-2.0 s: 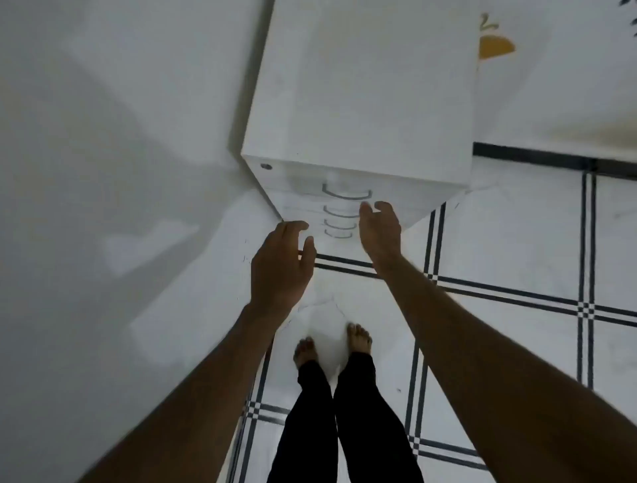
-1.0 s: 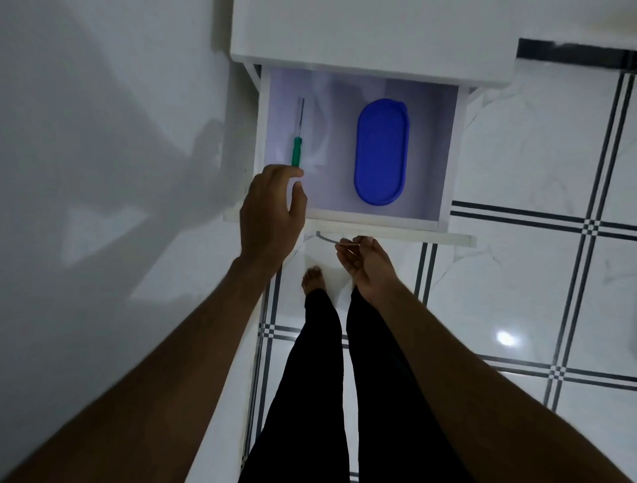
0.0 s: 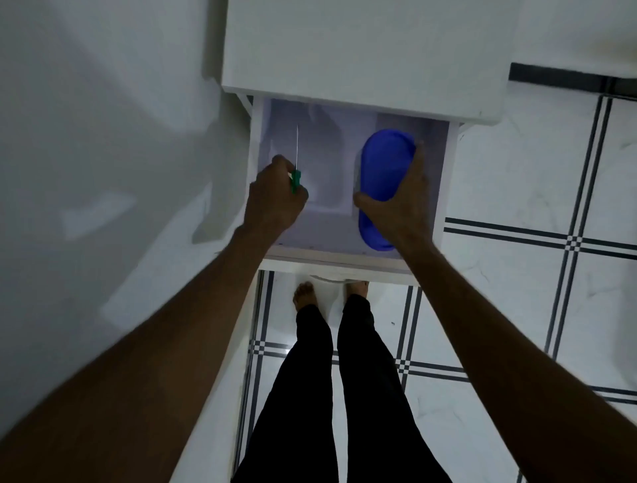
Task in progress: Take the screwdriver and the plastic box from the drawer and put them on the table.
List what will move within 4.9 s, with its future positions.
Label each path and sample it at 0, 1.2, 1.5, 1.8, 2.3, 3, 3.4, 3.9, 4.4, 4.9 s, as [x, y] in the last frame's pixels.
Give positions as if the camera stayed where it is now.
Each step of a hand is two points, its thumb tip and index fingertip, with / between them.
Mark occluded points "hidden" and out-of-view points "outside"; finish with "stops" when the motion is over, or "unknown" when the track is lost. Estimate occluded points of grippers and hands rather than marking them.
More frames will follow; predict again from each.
white cabinet drawer: [348, 199] [350, 182] [351, 156] [353, 129] [356, 123] [356, 123] hidden hidden hidden hidden
green-handled screwdriver: [297, 173] [264, 255] [277, 228] [279, 203] [304, 206] outside outside outside outside outside
plastic box with blue lid: [386, 187] [351, 301] [359, 250] [370, 201] [423, 235] outside outside outside outside outside
left hand: [302, 188]/[291, 172] [273, 274]/[261, 253] [285, 246]/[274, 224] [288, 219]/[275, 198] [311, 231]/[305, 206] outside outside outside outside outside
right hand: [354, 197]/[421, 146] [324, 311]/[383, 245] [331, 260]/[391, 190] [344, 212]/[403, 143] [389, 233]/[475, 172] outside outside outside outside outside

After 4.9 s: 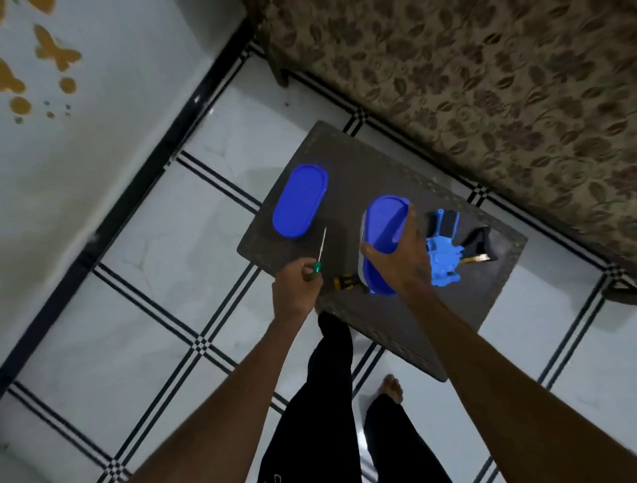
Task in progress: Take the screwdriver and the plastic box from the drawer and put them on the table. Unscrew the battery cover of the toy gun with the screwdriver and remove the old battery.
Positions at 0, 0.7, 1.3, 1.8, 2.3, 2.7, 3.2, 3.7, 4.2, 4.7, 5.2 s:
green-handled screwdriver: [317, 263] [316, 248] stops
plastic box with blue lid: [384, 244] [362, 227] [355, 227] [355, 227] [355, 227] [355, 227] [355, 227] [355, 227] [355, 227] [355, 227] [365, 227]
blue toy gun: [438, 261] [438, 261] [438, 261] [438, 261] [438, 261] [438, 261] [438, 261] [413, 262] [422, 259] [430, 277] [435, 268]
left hand: [318, 276]/[318, 265] [314, 260]/[306, 246] [451, 394]/[450, 378] [492, 407]/[484, 393] [550, 336]/[528, 328] [575, 318]/[556, 310] [522, 282]/[519, 284] [426, 271]/[415, 282] [436, 247]/[423, 278] [442, 269]/[437, 295] [436, 265]/[430, 285]
right hand: [362, 242]/[414, 205] [352, 224]/[386, 195] [503, 293]/[486, 276] [545, 294]/[518, 277] [526, 220]/[486, 215] [509, 209]/[468, 212] [460, 236]/[432, 255] [411, 248]/[400, 271] [408, 255]/[402, 280] [417, 272]/[412, 300] [395, 235]/[364, 251]

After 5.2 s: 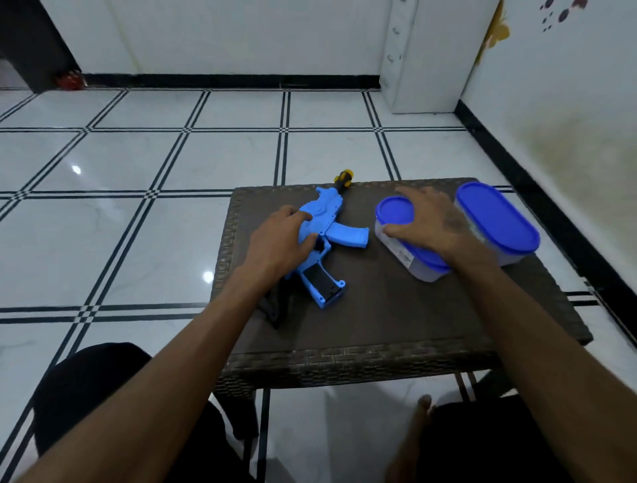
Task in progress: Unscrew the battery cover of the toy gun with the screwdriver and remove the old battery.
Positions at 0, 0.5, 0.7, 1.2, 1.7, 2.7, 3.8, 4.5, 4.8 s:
green-handled screwdriver: [423, 205] [423, 205] [423, 205] [423, 205] [410, 198] [453, 245] [349, 252] [345, 265] [336, 262]
plastic box with blue lid: [411, 237] [417, 247] [448, 270] [452, 275] [452, 275] [456, 274] [432, 229] stops
left hand: [316, 233]/[309, 214] [304, 249]/[297, 228] [301, 248]/[292, 225] [303, 243]/[293, 222] [304, 242]/[295, 218] [318, 248]/[292, 218] [323, 276]/[290, 221] stops
right hand: [383, 230]/[399, 190] [397, 252]/[420, 213] [423, 265]/[458, 229] [421, 236]/[457, 214] [413, 201]/[415, 193] [430, 259]/[466, 236] [348, 230]/[348, 234] [340, 244]/[342, 247] [334, 249]/[330, 239]

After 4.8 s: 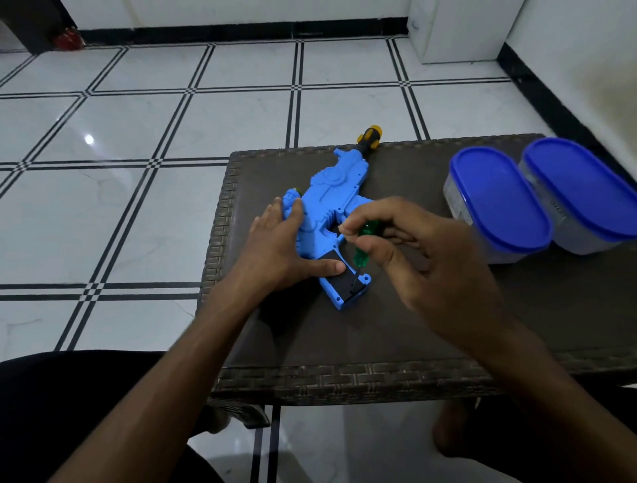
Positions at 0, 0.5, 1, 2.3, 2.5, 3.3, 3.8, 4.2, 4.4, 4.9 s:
green-handled screwdriver: [361, 257] [360, 256] [360, 260] [352, 261] [359, 257] [361, 259] [362, 256] [361, 258] [365, 241] [358, 252]
right hand: [359, 238]/[352, 223] [361, 236]/[336, 219] [357, 241]/[335, 226] [351, 245]/[333, 235] [353, 240]/[338, 210] [352, 246]/[344, 216] [363, 239]/[349, 202] [360, 237]/[343, 210] [357, 241]/[338, 229] [339, 255]/[334, 231]

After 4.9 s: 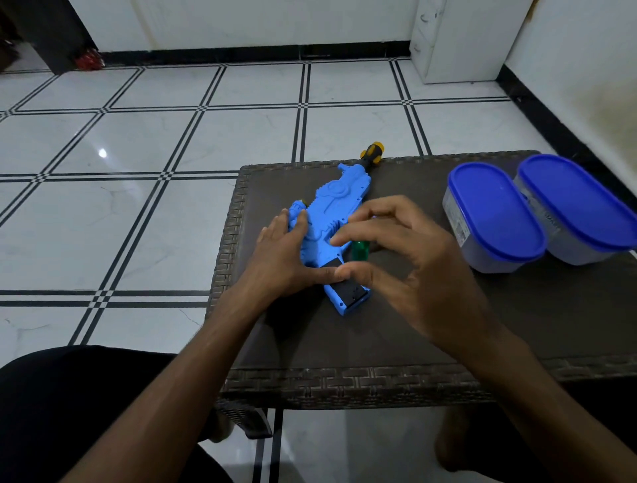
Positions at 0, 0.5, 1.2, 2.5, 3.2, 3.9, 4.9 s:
green-handled screwdriver: [359, 255] [361, 264] [365, 255] [375, 262] [368, 265] [365, 261] [371, 261]
right hand: [342, 258]/[338, 236] [356, 250]/[344, 224] [355, 258]/[340, 240] [375, 249]/[362, 223] [366, 262]/[346, 240] [364, 248]/[348, 219] [370, 255]/[349, 240]

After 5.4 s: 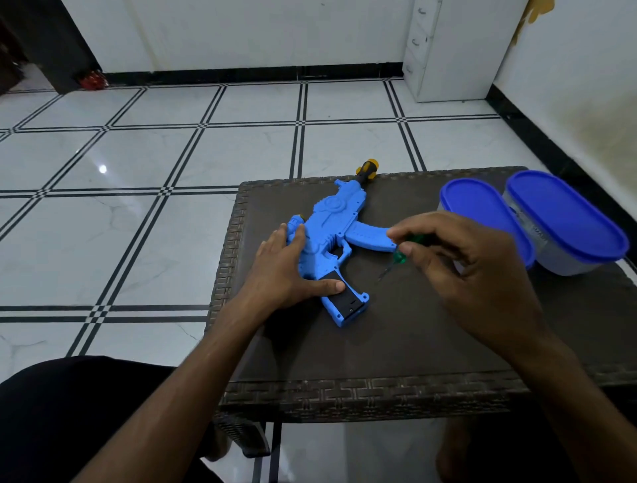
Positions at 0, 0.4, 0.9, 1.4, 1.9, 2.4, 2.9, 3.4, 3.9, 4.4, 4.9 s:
green-handled screwdriver: [399, 257] [413, 273] [417, 275] [439, 292] [439, 292] [439, 292] [439, 292] [439, 292] [439, 292] [439, 292] hidden
blue toy gun: [321, 235] [319, 240] [321, 238] [321, 218] [342, 175] [386, 205] [367, 174] [333, 166] [330, 257] [327, 272] [318, 275]
left hand: [341, 286]/[303, 221] [338, 281]/[286, 223] [331, 274]/[289, 224] [330, 260]/[285, 187] [317, 220]/[308, 144] [339, 238]/[351, 224] [331, 206]/[324, 183] [303, 202]/[285, 184] [310, 275]/[287, 279] [306, 257]/[281, 266] [286, 265]/[282, 269]
right hand: [405, 242]/[391, 228] [406, 278]/[388, 258] [406, 278]/[396, 257] [367, 202]/[393, 185] [385, 103]/[368, 157] [416, 172]/[404, 182] [417, 125]/[402, 149] [361, 158]/[371, 152] [370, 255]/[373, 241] [336, 207]/[340, 208] [311, 238]/[323, 230]

